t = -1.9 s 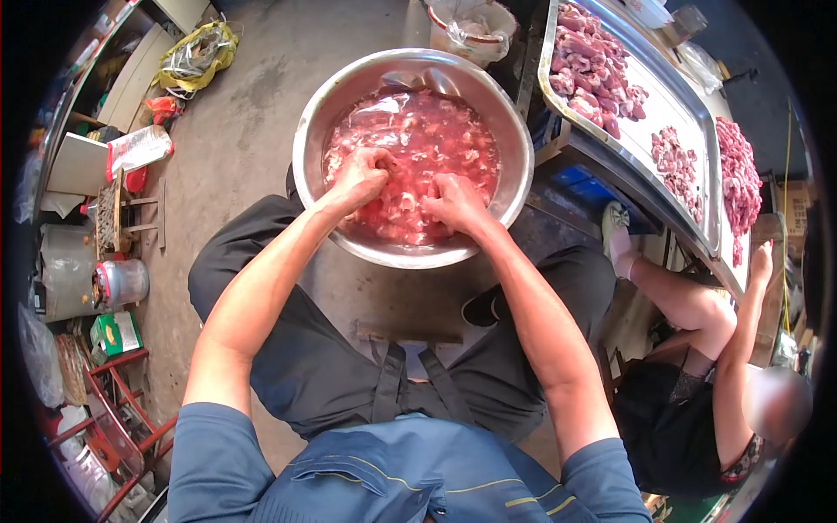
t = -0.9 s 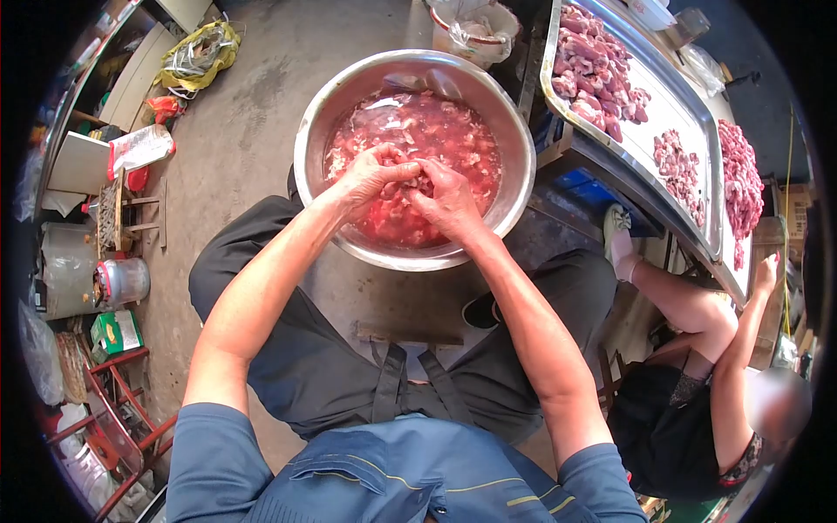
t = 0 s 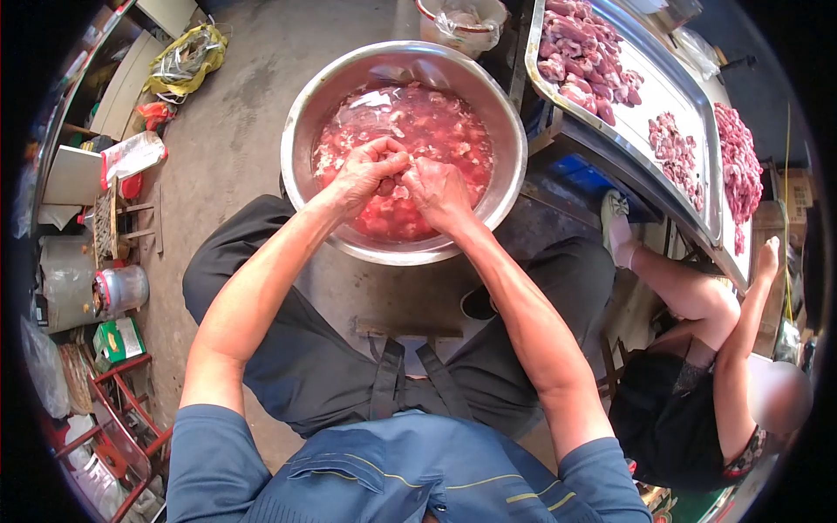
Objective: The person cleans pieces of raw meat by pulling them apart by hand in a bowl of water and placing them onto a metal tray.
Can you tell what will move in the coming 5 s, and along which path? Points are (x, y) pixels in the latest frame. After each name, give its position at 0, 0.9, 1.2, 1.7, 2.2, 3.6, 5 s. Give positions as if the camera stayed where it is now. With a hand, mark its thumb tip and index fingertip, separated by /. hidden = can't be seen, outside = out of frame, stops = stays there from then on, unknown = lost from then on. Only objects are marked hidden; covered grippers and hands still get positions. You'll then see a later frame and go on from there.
raw meat piece: (396, 180) (397, 167) (396, 170) (397, 172) (403, 168) (396, 155) (399, 164)
right hand: (405, 174)/(416, 180) (402, 164)/(407, 173) (405, 173)/(411, 178) (406, 171)/(409, 178) (411, 172)/(417, 182) (711, 173)/(717, 173) (412, 159)/(407, 151)

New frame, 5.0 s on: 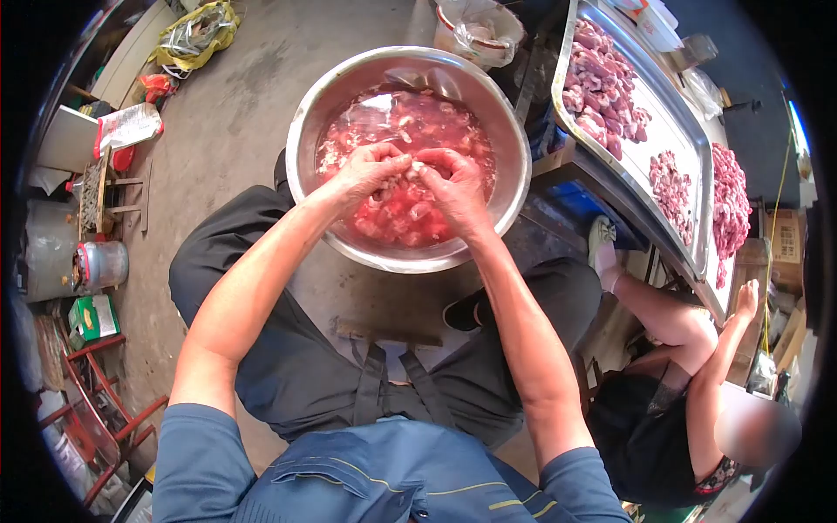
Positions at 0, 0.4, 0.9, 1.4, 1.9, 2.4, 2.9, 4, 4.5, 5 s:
raw meat piece: (408, 171) (406, 166) (409, 171) (411, 170) (412, 163) (413, 172) (412, 168) (392, 167) (393, 170) (417, 182)
left hand: (410, 161)/(407, 172) (406, 163)/(407, 160) (415, 171)/(414, 172) (418, 166)/(417, 169) (415, 148)/(414, 153) (419, 161)/(416, 163) (418, 166)/(414, 167) (404, 165)/(395, 158) (412, 169)/(403, 160) (428, 173)/(417, 170)
right hand: (421, 167)/(417, 159) (413, 179)/(420, 167) (414, 182)/(423, 186) (417, 171)/(418, 182) (430, 158)/(416, 172) (415, 181)/(417, 188) (416, 173)/(415, 190) (687, 187)/(697, 173) (699, 191)/(695, 191) (423, 196)/(432, 190)

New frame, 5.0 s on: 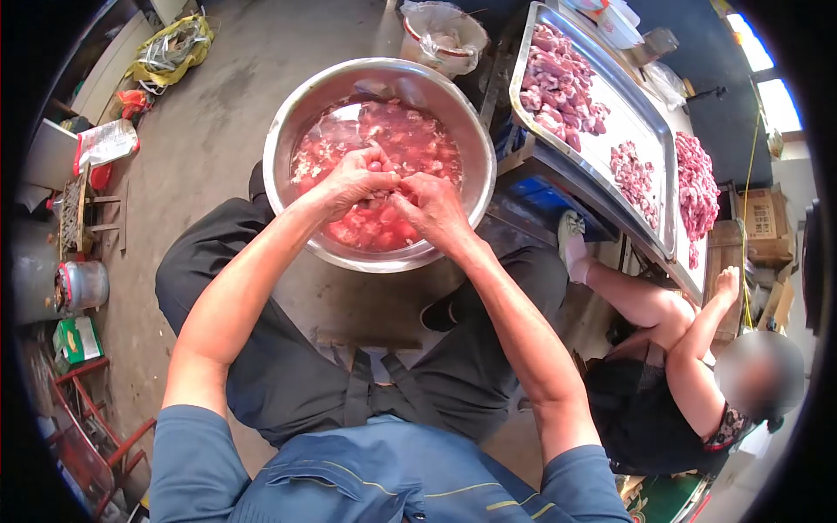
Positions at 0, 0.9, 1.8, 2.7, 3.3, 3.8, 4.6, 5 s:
raw meat piece: hidden hidden hidden (387, 208) (393, 187) (384, 177) (382, 177) (384, 167)
left hand: (398, 177)/(388, 174) (396, 176)/(385, 176) (376, 165)/(367, 171) (374, 181)/(368, 188) (395, 184)/(388, 185) (396, 180)/(398, 180) (391, 173)/(398, 170) (382, 163)/(383, 154)
right hand: (395, 198)/(402, 193) (399, 186)/(408, 190) (392, 203)/(399, 205) (387, 198)/(392, 198) (395, 170)/(398, 179) (395, 170)/(397, 178) (400, 170)/(400, 171) (402, 173)/(407, 164)

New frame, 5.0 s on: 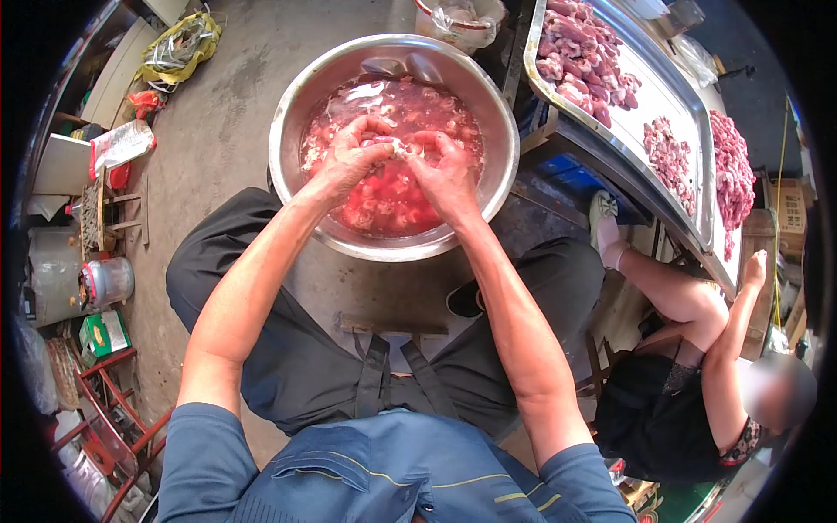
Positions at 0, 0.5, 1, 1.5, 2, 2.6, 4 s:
raw meat piece: (394, 149) (395, 161) (391, 174) (386, 171) (365, 155) (388, 164) (362, 151)
left hand: (391, 145)/(393, 135) (400, 159)/(398, 160) (400, 157)/(396, 160) (396, 154)/(396, 154) (373, 135)/(379, 132) (387, 142)/(390, 143) (376, 131)/(373, 131)
right hand: (414, 154)/(419, 144) (399, 172)/(405, 168) (400, 179)/(412, 181) (394, 171)/(406, 176) (465, 134)/(465, 150) (392, 157)/(395, 139) (594, 122)/(595, 116)

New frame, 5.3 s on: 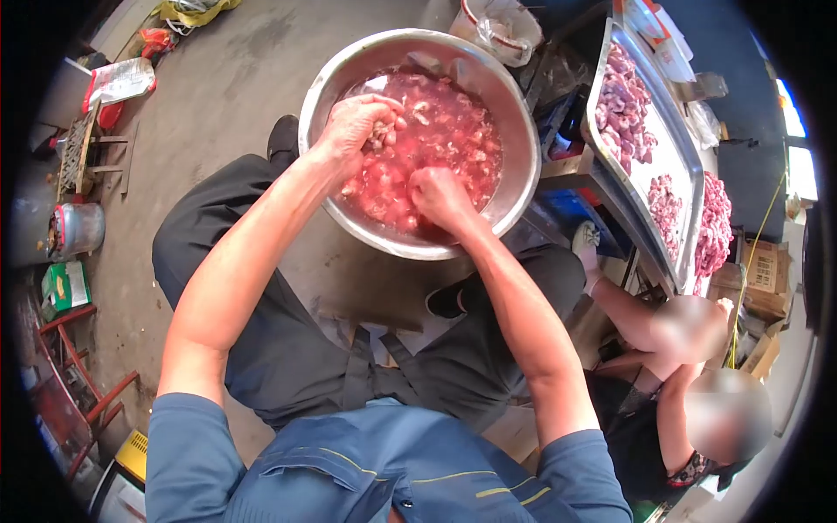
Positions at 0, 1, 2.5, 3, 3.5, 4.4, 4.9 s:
raw meat piece: (383, 131) (426, 164) (422, 164) (424, 166) (419, 165) (421, 161) (432, 159)
left hand: (389, 117)/(396, 111) (435, 155)/(431, 163) (439, 139)/(442, 143) (440, 147)/(439, 151) (432, 133)/(441, 139) (432, 140)/(433, 140) (447, 132)/(448, 130)
right hand: (417, 189)/(419, 190) (438, 175)/(440, 163) (448, 149)/(440, 164) (441, 164)/(439, 171) (456, 156)/(452, 175) (449, 151)/(442, 155) (448, 162)/(446, 163)

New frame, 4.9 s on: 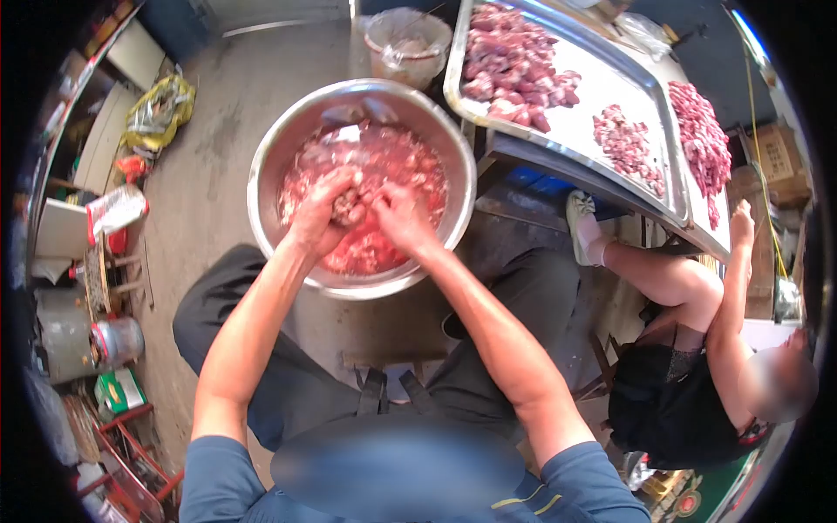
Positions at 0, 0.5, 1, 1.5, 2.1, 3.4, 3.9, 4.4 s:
raw meat piece: (348, 207) (518, 11) hidden hidden hidden hidden hidden hidden
raw meat piece: hidden hidden hidden (359, 248) (359, 221) (348, 229) (353, 218) (334, 208)
left hand: (350, 178)/(351, 175) outside/(539, 1) (363, 114)/(369, 109) (320, 188)/(326, 187) (348, 211)/(355, 214) (351, 201)/(353, 209) (352, 200)/(354, 206) (329, 187)/(333, 187)
right hand: (375, 200)/(377, 201) (363, 225)/(370, 225) (389, 225)/(392, 223) (366, 247)/(367, 250) (360, 204)/(359, 205) (356, 219)/(367, 223) (356, 216)/(368, 222) (389, 169)/(380, 186)

